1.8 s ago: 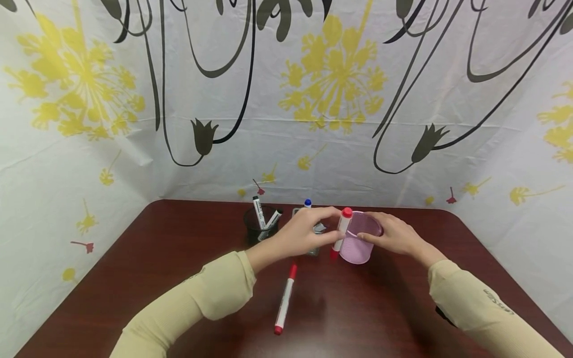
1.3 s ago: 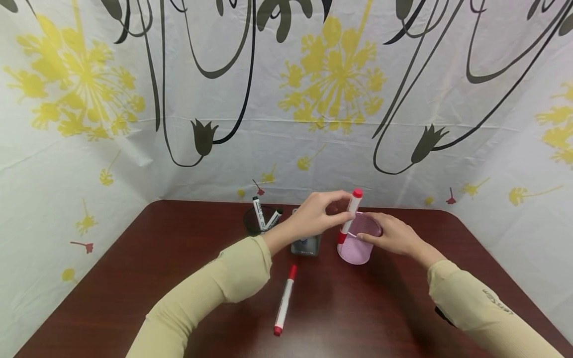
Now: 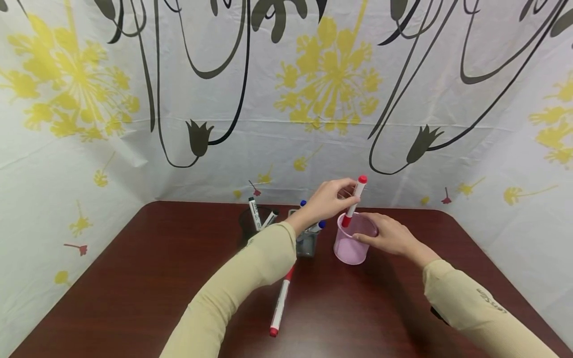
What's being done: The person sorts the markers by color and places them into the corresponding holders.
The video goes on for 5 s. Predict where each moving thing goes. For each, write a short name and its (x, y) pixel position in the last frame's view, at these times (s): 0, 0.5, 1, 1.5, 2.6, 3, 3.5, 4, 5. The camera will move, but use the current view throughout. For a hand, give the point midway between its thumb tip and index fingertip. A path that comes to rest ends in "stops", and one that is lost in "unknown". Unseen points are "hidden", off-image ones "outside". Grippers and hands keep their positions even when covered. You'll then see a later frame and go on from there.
white marker with red cap: (355, 201) (356, 203) (352, 214) (349, 223) (346, 231) stops
left hand: (367, 194) (368, 197) (364, 205) (361, 213) (362, 201) (344, 194) (321, 237) (306, 278) (287, 313)

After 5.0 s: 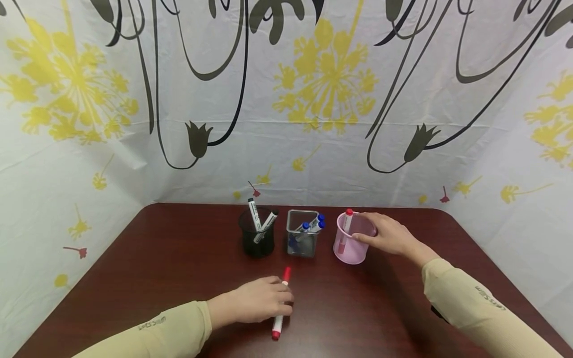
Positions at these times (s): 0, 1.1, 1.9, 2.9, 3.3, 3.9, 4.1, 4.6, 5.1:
white marker with red cap: (282, 303) (311, 293) (325, 236) (329, 185) (336, 176) (344, 177) (348, 181) (351, 194) (347, 208)
left hand: (288, 312) (318, 297) (335, 236) (338, 177) (346, 168) (354, 170) (358, 174) (362, 187) (359, 202)

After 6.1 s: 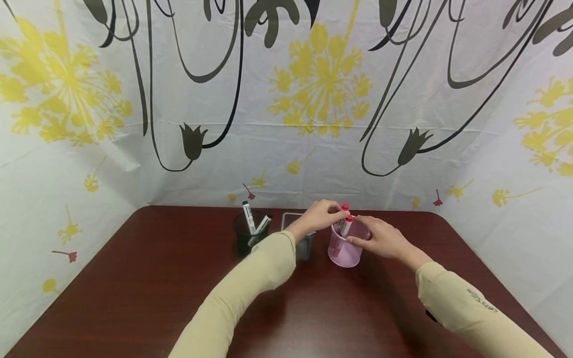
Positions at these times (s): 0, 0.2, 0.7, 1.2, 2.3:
white marker with red cap: (340, 225) (341, 226) (340, 227) (343, 240) (343, 240)
left hand: (352, 215) (353, 216) (351, 212) (345, 201) (274, 231)

